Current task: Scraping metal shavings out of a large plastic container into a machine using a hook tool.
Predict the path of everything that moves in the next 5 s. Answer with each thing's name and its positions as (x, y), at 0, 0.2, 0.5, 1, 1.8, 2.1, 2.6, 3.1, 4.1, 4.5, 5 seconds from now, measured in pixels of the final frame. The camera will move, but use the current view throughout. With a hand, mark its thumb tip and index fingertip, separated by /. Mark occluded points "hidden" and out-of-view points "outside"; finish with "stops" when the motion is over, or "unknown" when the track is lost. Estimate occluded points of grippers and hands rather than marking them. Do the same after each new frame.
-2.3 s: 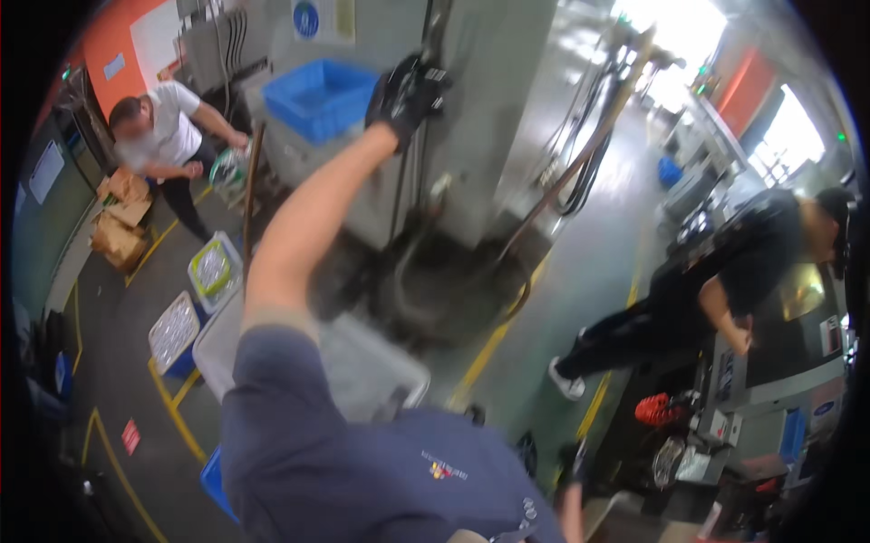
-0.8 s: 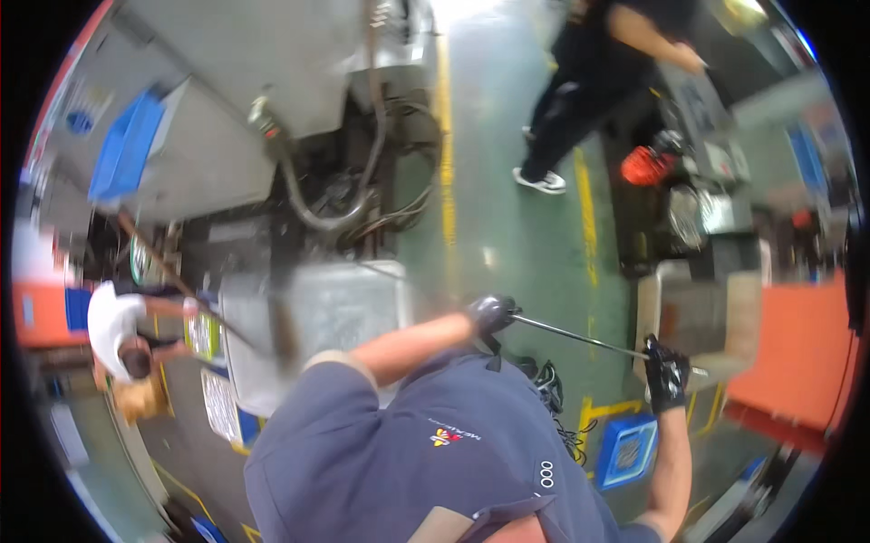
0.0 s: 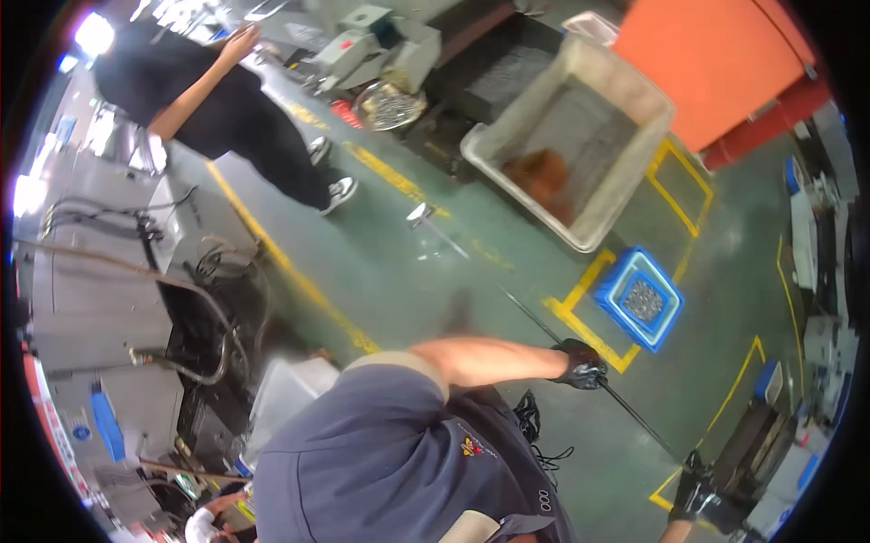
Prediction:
long metal hook rod: (560, 341) (595, 331) (597, 252) (588, 171) (570, 146) (531, 123) (498, 98) (478, 80) (486, 100) (502, 94) (459, 81)
left hand: (598, 384)/(596, 377) (620, 380)/(617, 375) (607, 286)/(608, 283) (583, 167)/(574, 157) (562, 133)/(569, 139) (513, 107)/(515, 113) (483, 92)/(492, 99) (460, 73)/(463, 78) (500, 81)/(509, 84) (493, 76)/(505, 80) (444, 81)/(450, 78)
right hand: (691, 469)/(695, 461) (676, 493)/(678, 489) (652, 414)/(655, 408) (681, 297)/(678, 292) (660, 235)/(652, 222) (601, 197)/(595, 188) (553, 173)/(553, 167) (527, 148)/(519, 136) (549, 172)/(544, 173) (585, 140)/(577, 135) (506, 101)/(503, 103)

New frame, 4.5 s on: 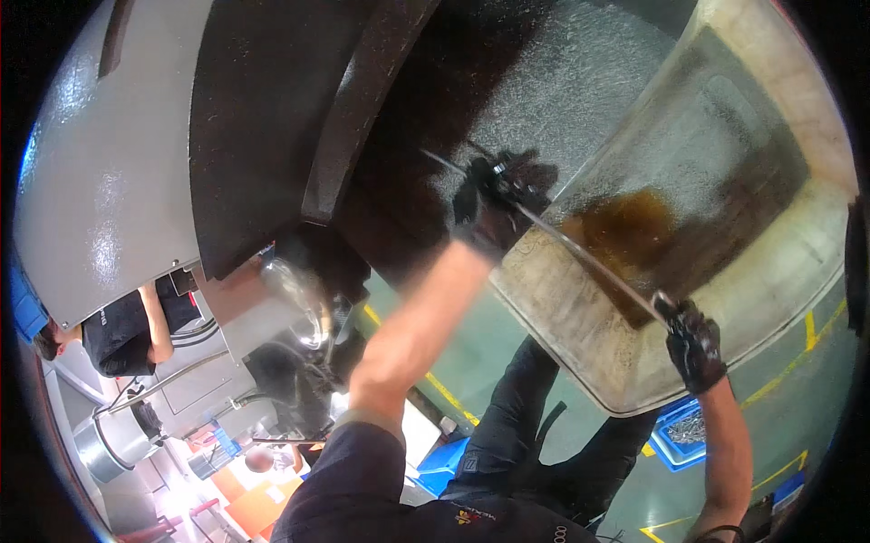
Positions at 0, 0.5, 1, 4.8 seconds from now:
long metal hook rod: (514, 206) (447, 134) (482, 186) (570, 287)
left hand: (491, 156)/(528, 155) (436, 112)/(452, 94) (461, 123)/(476, 117) (519, 196)/(537, 201)
right hand: (681, 324)/(671, 307) (531, 208)/(531, 203) (615, 358)/(608, 348) (691, 447)/(677, 457)

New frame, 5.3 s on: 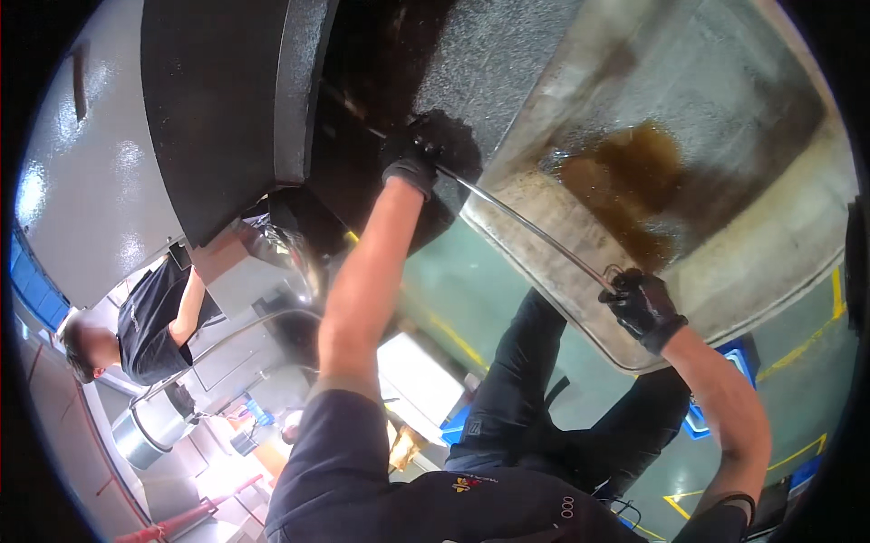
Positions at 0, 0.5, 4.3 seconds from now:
long metal hook rod: (442, 170) (370, 129) (422, 69)
left hand: (421, 139)/(422, 114) (382, 103)/(385, 79) outside
right hand: (615, 290)/(615, 293) (499, 206)/(492, 201) (549, 273)/(540, 266)

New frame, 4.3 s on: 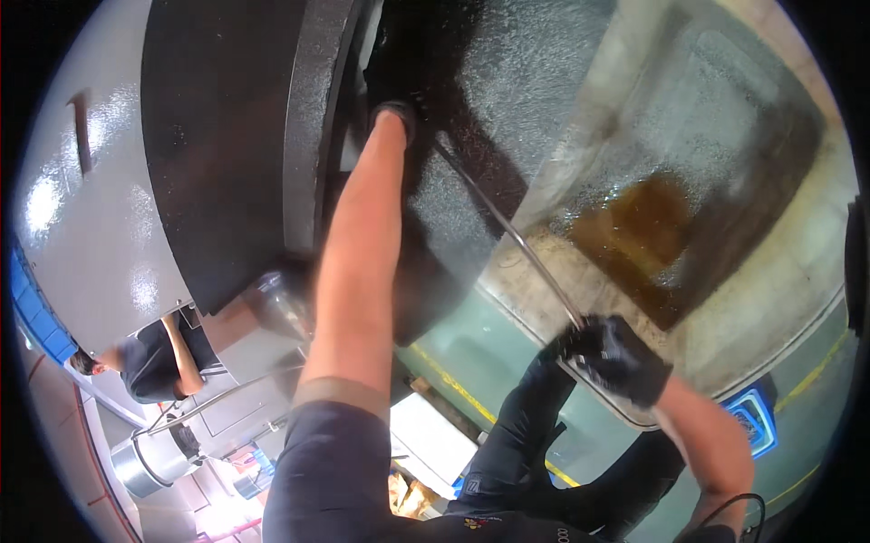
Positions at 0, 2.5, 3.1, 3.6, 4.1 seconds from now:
long metal hook rod: (435, 143) (420, 135) (538, 258) (605, 374) (432, 182)
tangled clump of metal shavings: hidden hidden (392, 63) (400, 56) (412, 55)
left hand: (412, 52)/(400, 35) (410, 80)/(403, 57) (449, 107)/(444, 92) (524, 180)/(548, 207) (395, 95)/(388, 73)
right hand: (565, 353)/(556, 345) (504, 282)/(494, 275) (677, 514)/(670, 498) (692, 537)/(679, 529) (602, 367)/(591, 366)

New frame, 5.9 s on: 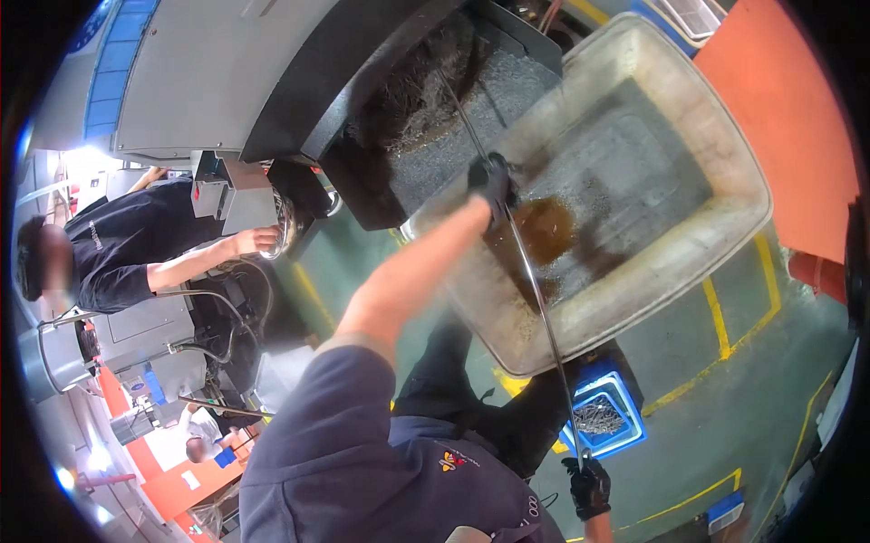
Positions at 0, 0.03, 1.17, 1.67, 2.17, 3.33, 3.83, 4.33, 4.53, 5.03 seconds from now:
long metal hook rod: (517, 238) (522, 239) (544, 273) (520, 321) (471, 290) (472, 224) (476, 289) (379, 210) (453, 257) (540, 339)
tangled clump of metal shavings: (419, 95) (426, 98) (425, 95) (452, 82) (449, 86) (436, 88) (454, 89) (375, 92) (399, 95) (478, 143)
left hand: (502, 153)/(511, 161) (502, 150)/(515, 160) (548, 237)/(552, 247) (534, 302)/(548, 313) (453, 236)/(471, 245) (422, 132)/(432, 131) (432, 189)/(448, 191) (432, 156)/(439, 159) (458, 174)/(452, 170) (488, 232)/(502, 234)
right hand: (582, 463)/(578, 456) (589, 465)/(581, 461) (597, 501)/(597, 502) (634, 517)/(629, 524) (627, 459)/(620, 459) (580, 441)/(572, 444) (604, 495)/(597, 493) (518, 386)/(506, 372) (590, 474)/(585, 478) (641, 542)/outside

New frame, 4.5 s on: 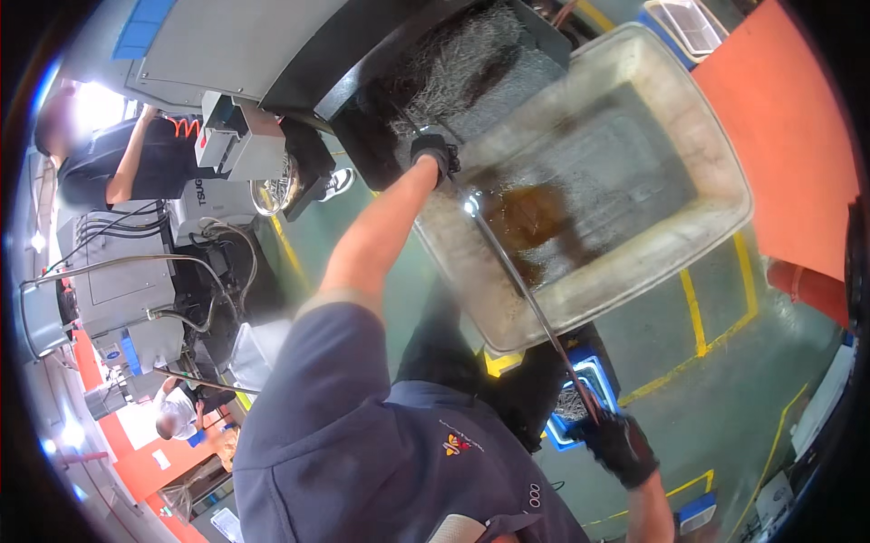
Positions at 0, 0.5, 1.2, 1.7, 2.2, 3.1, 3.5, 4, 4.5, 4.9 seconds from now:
long metal hook rod: (478, 220) (552, 299) (494, 199) (523, 289) (491, 257) (530, 326) (573, 291) (571, 266) (543, 225) (559, 241)
tangled clump of metal shavings: (455, 71) (530, 112) (479, 94) (503, 100) (457, 88) (491, 103) (485, 110) (493, 110) (440, 95) (476, 101)
left hand: (486, 156)/(480, 153) (511, 205)/(523, 210) (491, 151)/(505, 160) (491, 188)/(500, 192) (482, 185)/(488, 195) (545, 302)/(555, 320) (586, 265)/(592, 284) (591, 227)/(593, 242) (566, 190)/(565, 204) (555, 176)/(563, 189)
right hand: (591, 434)/(584, 440) (630, 524)/(618, 527) (553, 366)/(548, 359) (586, 529)/(580, 523) (596, 498)/(584, 491) (601, 528)/(596, 531) (569, 505)/(564, 505) (563, 481)/(564, 479) (571, 472)/(570, 470) (585, 475)/(581, 477)

